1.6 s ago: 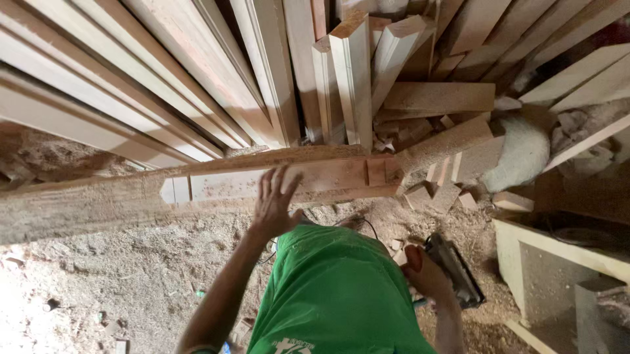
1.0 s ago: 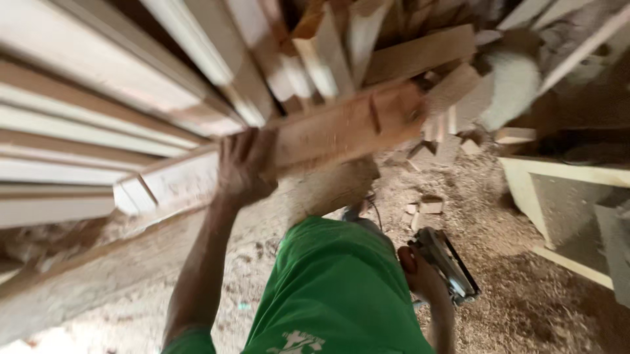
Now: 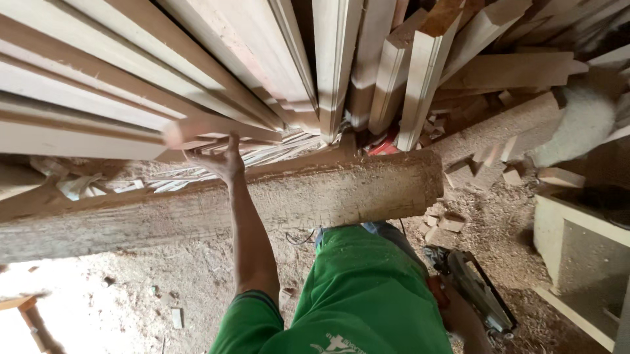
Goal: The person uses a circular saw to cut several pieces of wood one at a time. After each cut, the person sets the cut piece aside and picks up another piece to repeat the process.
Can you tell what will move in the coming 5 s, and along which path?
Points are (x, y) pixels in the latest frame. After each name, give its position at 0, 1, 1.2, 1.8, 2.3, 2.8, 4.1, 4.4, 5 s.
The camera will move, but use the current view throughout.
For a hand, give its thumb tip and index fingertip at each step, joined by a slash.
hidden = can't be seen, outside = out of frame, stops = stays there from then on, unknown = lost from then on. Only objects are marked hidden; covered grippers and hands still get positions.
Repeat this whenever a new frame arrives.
circular saw with red-orange handle: (468, 290) (474, 300) (462, 315) (471, 288) (485, 265) (511, 286) (464, 255) (468, 250) (465, 237)
pinkish plank with pointed ends: (217, 129) (418, 172) stops
pale grooved plank with pencil marks: (426, 79) (420, 57) (428, 64) (322, 76) (309, 187) (331, 190) (412, 217) (419, 214) (419, 206)
left hand: (229, 130)/(180, 142) (424, 15)/outside (430, 47)/(403, 18) (262, 70)/(268, 46) (225, 212)/(239, 197) (314, 223)/(297, 203) (384, 214)/(385, 196) (391, 217)/(391, 201) (369, 232)/(370, 220)
right hand: (426, 294)/(439, 274) (430, 291)/(442, 285) (428, 288)/(438, 284) (431, 275)/(444, 261) (444, 266)/(447, 251) (486, 286)/(492, 265) (441, 263)/(434, 252) (445, 252)/(439, 245) (441, 239)/(436, 235)

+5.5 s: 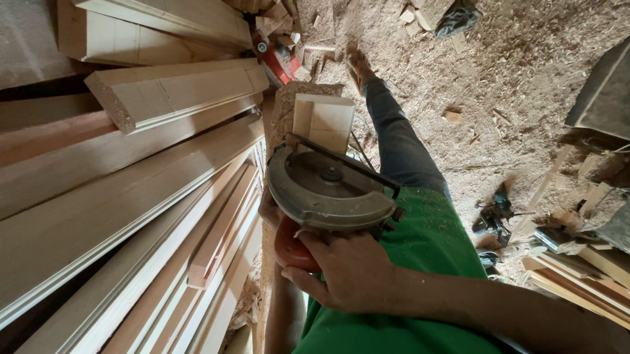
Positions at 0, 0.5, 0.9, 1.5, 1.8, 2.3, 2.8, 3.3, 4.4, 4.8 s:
circular saw with red-orange handle: (326, 197) (323, 201) (320, 198) (319, 197) (327, 207) (331, 202) (326, 200) (327, 199) (316, 195) (310, 196)
left hand: (316, 218)/(310, 206) (312, 216)/(308, 206) (292, 193)/(289, 185) (275, 184)/(277, 179) (282, 192)/(280, 186) (294, 193)/(292, 189) (289, 190)/(288, 189) (285, 185)/(286, 189) (267, 230)/(277, 196) (262, 239)/(272, 199)
right hand: (292, 276)/(305, 236) (289, 277)/(302, 240) (292, 274)/(303, 233) (298, 275)/(303, 231) (301, 289)/(307, 248) (295, 284)/(307, 241) (295, 284)/(307, 240) (296, 281)/(307, 239) (273, 276)/(294, 243) (265, 280)/(286, 248)

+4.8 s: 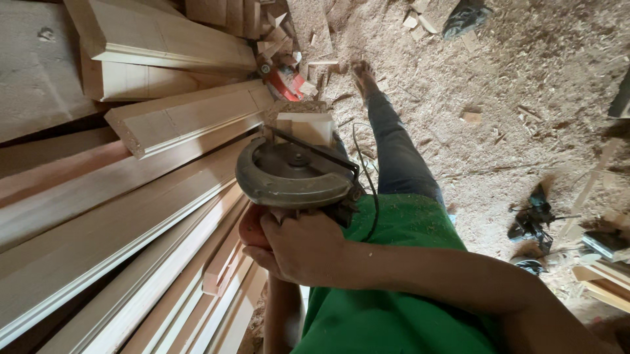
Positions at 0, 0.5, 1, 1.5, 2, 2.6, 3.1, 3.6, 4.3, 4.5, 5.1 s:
circular saw with red-orange handle: (293, 181) (299, 187) (344, 167) (314, 165) (286, 169) (279, 141) (271, 127) (250, 119) (183, 105) (181, 110) (250, 113)
pale grooved plank with pencil marks: (304, 131) (297, 135) (276, 218) (224, 240) (237, 228) (235, 231) (235, 227) (233, 225) (241, 228) (255, 238) (241, 219)
left hand: (253, 222)/(267, 189) (273, 190)/(266, 175) (284, 242)/(254, 230) (260, 229)/(210, 215) (215, 194)/(198, 188) (225, 198)/(216, 192) (233, 190)/(218, 183) (234, 188)/(218, 181) (231, 188)/(218, 183) (230, 189)/(221, 185) (218, 189)/(216, 196)
right hand: (248, 254)/(273, 229) (266, 261)/(285, 237) (339, 219)/(340, 186) (324, 202)/(321, 167) (311, 199)/(303, 172) (305, 175)/(303, 154) (301, 168)/(302, 152) (283, 159)/(279, 140) (225, 144)/(216, 122) (218, 138)/(205, 116) (299, 124)/(285, 112)

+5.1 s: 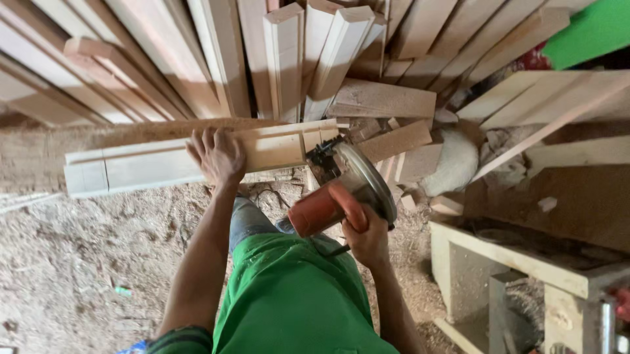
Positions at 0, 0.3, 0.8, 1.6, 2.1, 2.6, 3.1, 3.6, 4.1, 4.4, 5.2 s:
circular saw with red-orange handle: (345, 189) (332, 172) (324, 159) (311, 143) (291, 119) (373, 203) (392, 228) (383, 218) (386, 221) (399, 239) (375, 249)
pale grooved plank with pencil marks: (202, 157) (199, 155) (180, 151) (173, 154) (172, 154) (187, 143) (201, 152) (114, 204) (87, 142) (97, 147) (238, 191)
left hand: (238, 139)/(225, 133) (239, 134)/(229, 127) (238, 133)/(231, 126) (235, 133)/(228, 125) (232, 136)/(223, 128) (232, 120)/(222, 117) (189, 182)/(169, 131) (155, 212)/(108, 235) (150, 176)/(161, 135) (146, 173)/(144, 129) (236, 207)/(244, 170)
right hand: (346, 222)/(347, 211) (335, 197)/(338, 188) (331, 183)/(334, 176) (320, 167)/(321, 159) (302, 139)/(304, 124) (372, 230)/(377, 204) (376, 248)/(377, 223) (369, 242)/(374, 210) (367, 247)/(371, 216) (377, 259)/(383, 230) (354, 272)/(375, 254)

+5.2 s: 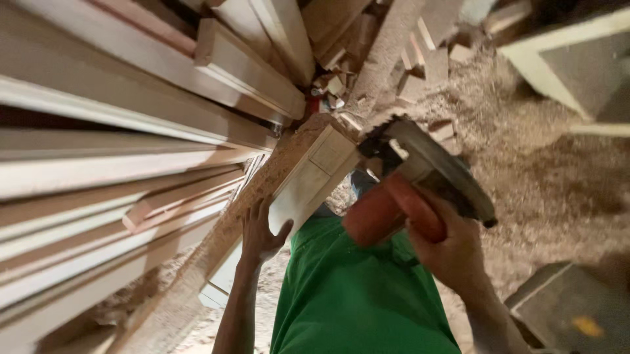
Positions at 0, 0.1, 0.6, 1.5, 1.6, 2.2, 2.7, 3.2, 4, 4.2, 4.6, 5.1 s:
circular saw with red-orange handle: (415, 182) (397, 190) (359, 203) (365, 194) (365, 194) (364, 193) (365, 194) (367, 192) (373, 202) (364, 209) (363, 203) (359, 201)
pale grooved plank with pencil marks: (281, 211) (288, 211) (348, 164) hidden hidden hidden hidden hidden hidden hidden hidden hidden
left hand: (291, 223)/(268, 193) (291, 207)/(282, 188) (305, 192)/(301, 177) unknown
right hand: (411, 221)/(419, 187) (383, 232)/(387, 197) (320, 257)/(329, 218) (316, 236)/(334, 216) (316, 236)/(334, 216) (316, 234)/(332, 219) (313, 233)/(332, 219) (312, 223)/(332, 215) (322, 245)/(341, 223) (311, 250)/(331, 231) (309, 242)/(330, 224) (307, 241)/(327, 220)

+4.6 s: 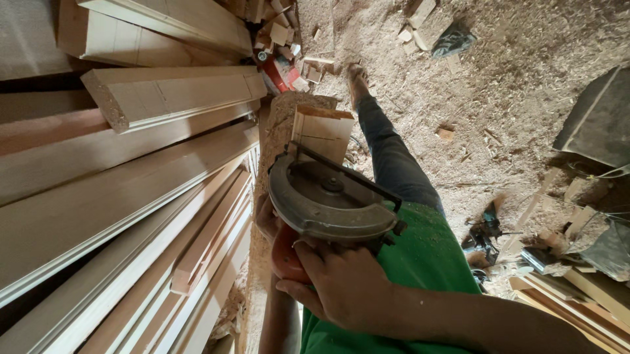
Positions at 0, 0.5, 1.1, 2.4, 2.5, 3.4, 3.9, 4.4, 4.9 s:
circular saw with red-orange handle: (327, 206) (322, 205) (321, 206) (341, 236) (366, 249) (379, 220) (330, 181) (321, 156) (316, 131)
pale grooved plank with pencil marks: hidden hidden hidden (316, 150) (310, 237) (259, 247) (263, 237) (267, 235) (275, 239)
right hand: (285, 290)/(303, 248) (284, 287)/(299, 244) (283, 281)/(299, 246) (316, 323)/(323, 276) (353, 324)/(356, 276) (393, 248)/(391, 223) (357, 213)/(353, 189) (348, 192)/(348, 176) (350, 167)/(350, 154)

